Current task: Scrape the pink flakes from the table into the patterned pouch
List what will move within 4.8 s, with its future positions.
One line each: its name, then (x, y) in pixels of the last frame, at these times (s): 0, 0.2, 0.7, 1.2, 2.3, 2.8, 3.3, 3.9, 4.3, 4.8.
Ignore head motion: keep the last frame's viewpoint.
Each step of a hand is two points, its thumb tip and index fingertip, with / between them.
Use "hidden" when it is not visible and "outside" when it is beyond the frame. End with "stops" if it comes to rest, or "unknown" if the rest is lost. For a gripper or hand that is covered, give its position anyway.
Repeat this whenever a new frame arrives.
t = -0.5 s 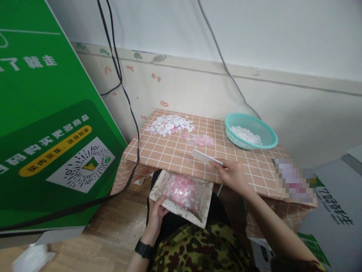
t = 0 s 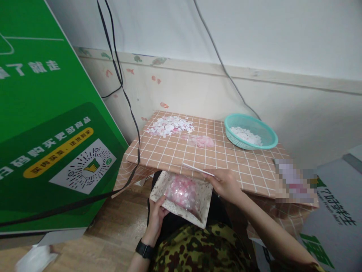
white scraper card: (199, 171) (205, 166) (212, 149) (210, 149) (203, 148) (199, 149) (203, 148) (216, 159) (218, 159) (225, 173)
patterned pouch with clear window: (182, 196) (182, 196) (182, 196) (181, 197) (181, 197) (182, 196) (182, 197) (180, 196) (162, 189) (163, 188)
left hand: (164, 195)/(160, 190) (164, 196)/(160, 190) (164, 195)/(160, 189) (164, 195)/(160, 190) (164, 195)/(159, 189) (164, 195)/(159, 189) (164, 195)/(158, 189) (162, 196)/(158, 189) (147, 194)/(142, 187) (148, 193)/(143, 186)
right hand: (206, 174)/(200, 173) (213, 170)/(210, 171) (218, 151)/(218, 157) (215, 151)/(218, 159) (207, 152)/(207, 158) (206, 152)/(205, 153) (209, 151)/(209, 156) (224, 163)/(221, 164) (227, 159)/(225, 161) (231, 167)/(232, 171)

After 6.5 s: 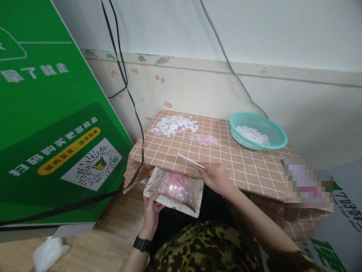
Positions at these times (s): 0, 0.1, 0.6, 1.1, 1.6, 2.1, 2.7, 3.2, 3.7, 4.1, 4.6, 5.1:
white scraper card: (191, 162) (189, 168) (217, 145) (200, 174) (227, 151) (220, 147) (213, 152) (214, 154) (214, 155) (217, 153) (217, 154) (209, 153)
right hand: (198, 168)/(193, 166) (197, 170)/(193, 172) (224, 148)/(224, 153) (208, 179)/(203, 179) (233, 154)/(233, 161) (226, 148)/(232, 158) (219, 153)/(222, 161) (220, 153)/(223, 161) (221, 155)/(225, 163) (223, 152)/(231, 164) (222, 154)/(227, 165) (215, 155)/(215, 160)

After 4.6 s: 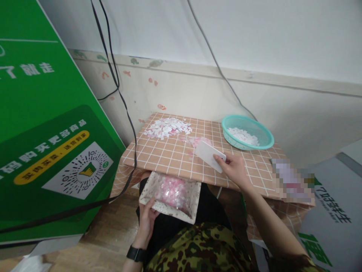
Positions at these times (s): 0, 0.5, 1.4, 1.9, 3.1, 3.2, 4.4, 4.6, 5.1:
white scraper card: (210, 156) (202, 154) (195, 168) (211, 150) (206, 141) (205, 141) (207, 149) (204, 147) (204, 151)
right hand: (214, 155)/(220, 166) (208, 156)/(208, 161) (202, 172)/(196, 171) (218, 153)/(219, 160) (211, 142)/(212, 148) (211, 142)/(212, 148) (212, 148)/(219, 157) (210, 149)/(211, 154) (209, 151)/(213, 158)

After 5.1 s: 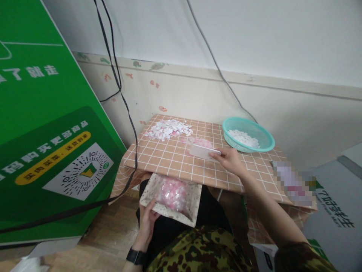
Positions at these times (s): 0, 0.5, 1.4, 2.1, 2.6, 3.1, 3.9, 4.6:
white scraper card: (205, 153) (211, 155) (205, 150) (208, 154) (198, 151) (198, 146) (195, 140) (199, 146)
pile of pink flakes: (201, 143) (201, 143) (201, 143) (201, 143) (201, 143) hidden hidden (193, 149)
right hand: (210, 153)/(213, 160) (217, 153)/(224, 162) (210, 150)/(212, 156) (213, 156)/(217, 166) (202, 153)/(204, 159) (203, 144)/(207, 153) (199, 138)/(206, 144) (203, 144)/(212, 151)

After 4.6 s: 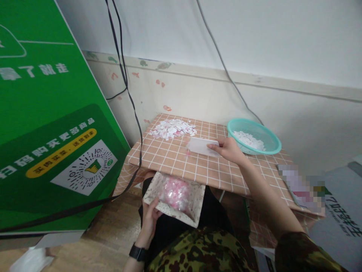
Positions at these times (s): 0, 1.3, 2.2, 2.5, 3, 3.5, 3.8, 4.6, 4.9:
white scraper card: (204, 147) (211, 161) (202, 153) (195, 147) (190, 151) (205, 154) (198, 165) (201, 148) (207, 146)
pile of pink flakes: (198, 150) (204, 144) (204, 144) (204, 144) (204, 144) (204, 144) (204, 144) (204, 144) (197, 145)
right hand: (208, 145)/(216, 152) (217, 164)/(218, 171) (208, 155)/(210, 162) (200, 150)/(200, 154) (196, 152)/(193, 153) (212, 156)/(213, 161) (205, 169)/(200, 168) (207, 149)/(207, 152) (212, 146)/(215, 153)

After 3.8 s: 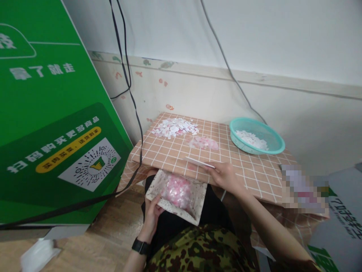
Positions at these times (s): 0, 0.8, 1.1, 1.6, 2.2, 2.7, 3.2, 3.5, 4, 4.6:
white scraper card: (200, 163) (203, 147) (209, 145) (216, 149) (218, 150) (215, 153) (206, 157) (203, 153) (201, 150) (199, 160)
right hand: (206, 167)/(202, 167) (209, 148)/(209, 151) (214, 145)/(217, 152) (221, 149)/(226, 158) (222, 149)/(229, 160) (220, 152)/(228, 163) (213, 158)/(215, 168) (209, 155)/(211, 163) (206, 151)/(209, 159) (207, 162)/(204, 164)

